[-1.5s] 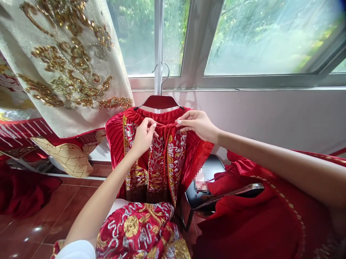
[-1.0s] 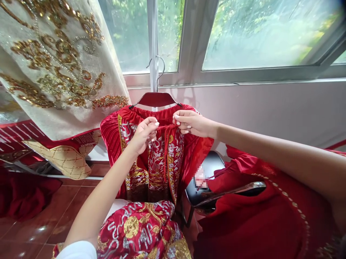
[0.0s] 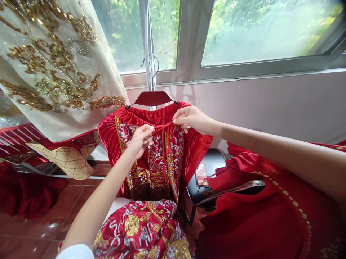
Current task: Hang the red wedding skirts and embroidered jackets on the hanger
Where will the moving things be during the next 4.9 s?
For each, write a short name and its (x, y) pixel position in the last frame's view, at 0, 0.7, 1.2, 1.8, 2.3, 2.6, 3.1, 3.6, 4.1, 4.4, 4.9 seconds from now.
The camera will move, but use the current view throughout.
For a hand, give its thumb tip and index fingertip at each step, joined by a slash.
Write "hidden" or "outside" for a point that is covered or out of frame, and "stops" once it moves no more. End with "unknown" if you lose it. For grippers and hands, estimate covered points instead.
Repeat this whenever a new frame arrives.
red embroidered pleated skirt: (156, 154) (155, 154) (155, 152) (158, 151) (158, 151) (159, 151) (155, 153) (152, 151) (154, 153) (157, 149) (151, 148)
left hand: (156, 129)/(150, 132) (155, 129)/(151, 132) (129, 121)/(133, 114) (129, 119)/(132, 116) (131, 112)/(129, 115) (128, 108)/(128, 112) (123, 132)/(118, 132) unknown
right hand: (174, 123)/(177, 123) (183, 120)/(188, 121) (190, 112)/(179, 111) (190, 110)/(187, 109) unknown

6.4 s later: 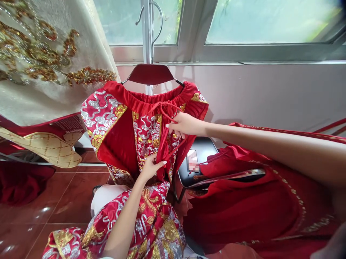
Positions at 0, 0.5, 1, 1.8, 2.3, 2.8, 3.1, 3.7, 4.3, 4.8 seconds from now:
right hand: (167, 128)/(173, 135) (161, 192)/(158, 181) (173, 164)/(177, 166) (172, 165)/(176, 162) (165, 148)/(166, 150) (162, 146)/(164, 148) (162, 147)/(165, 149) (168, 149)/(171, 153) (168, 122)/(170, 124) (169, 114)/(172, 119)

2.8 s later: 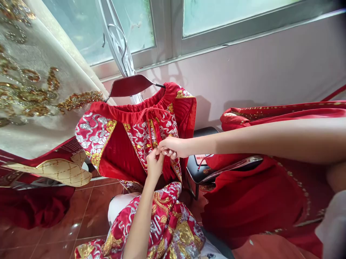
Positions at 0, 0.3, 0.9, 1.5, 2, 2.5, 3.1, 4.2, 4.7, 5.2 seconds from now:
red embroidered pleated skirt: (141, 139) (141, 140) (141, 138) (141, 140) (140, 141) (141, 141) (143, 144) (143, 149) stops
left hand: (164, 151)/(164, 154) (160, 153)/(161, 152) (160, 156)/(162, 157) (159, 156)/(161, 160) (160, 156)/(163, 160) (159, 156)/(162, 159) (162, 158)/(166, 163) (143, 112)/(145, 113) (126, 117)/(128, 129) (128, 116)/(124, 132)
right hand: (159, 151)/(160, 152) (159, 151)/(163, 152) (165, 152)/(168, 156) (158, 126)/(159, 128) (156, 119)/(159, 124) (156, 108)/(158, 114) (166, 104)/(164, 108) (162, 107)/(163, 110) (154, 109)/(168, 107) (152, 116)/(167, 114)

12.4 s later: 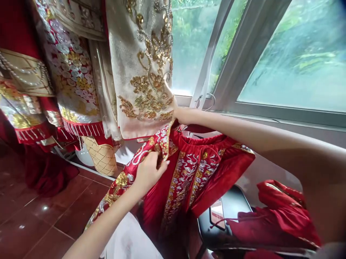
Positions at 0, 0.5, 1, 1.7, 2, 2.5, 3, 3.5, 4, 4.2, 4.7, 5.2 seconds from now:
red embroidered pleated skirt: (187, 178) (187, 178) (187, 178) (187, 178) (187, 178) (187, 178) (194, 185) (199, 190) (200, 191) (199, 189) (196, 187) (196, 189)
red and gold embroidered jacket: (132, 173) (157, 140) (153, 162) (143, 173) (140, 184) (142, 184) (141, 175) (145, 168) (154, 161) (153, 162) (155, 172) (153, 175)
dark red wooden hanger: (199, 129) (199, 129) (199, 129) (199, 129) (199, 127) (199, 125) (202, 126) (205, 127) (208, 127) (207, 128) (208, 125) (208, 125)
left hand: (166, 164)/(160, 158) (156, 144)/(152, 132) (166, 147)/(169, 138) (164, 149)/(166, 133) (175, 131)/(177, 118) (181, 138)/(177, 136) (186, 132)/(180, 130) (187, 130)/(189, 129) (211, 131)/(204, 133) (207, 133)/(204, 133) (211, 133)/(209, 128) (212, 132)/(207, 129)
right hand: (181, 121)/(176, 124) (184, 98)/(180, 103) (189, 100)/(180, 103) (184, 112)/(182, 116) (177, 121)/(173, 123) (214, 120)/(209, 114) (224, 130)/(228, 136) (227, 125)/(226, 143) (231, 137)/(203, 144) (223, 143)/(204, 146) (208, 136)/(210, 140) (196, 139)/(206, 144)

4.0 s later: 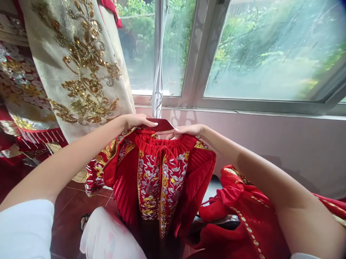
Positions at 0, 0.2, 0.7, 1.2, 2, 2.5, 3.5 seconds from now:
red and gold embroidered jacket: (105, 160) (106, 161) (107, 170) (106, 174) (105, 174) (111, 148) (120, 142)
left hand: (158, 127)/(157, 130) (156, 130)/(159, 130) (160, 129)/(164, 125) (161, 129)/(164, 126) (158, 127)/(152, 126) (164, 138)/(162, 139) (174, 134)/(174, 136)
right hand: (171, 131)/(158, 140) (167, 137)/(159, 142) (161, 132)/(166, 136) (153, 136)/(162, 139) (177, 132)/(176, 131) (177, 134)/(175, 137) (178, 143)/(184, 142)

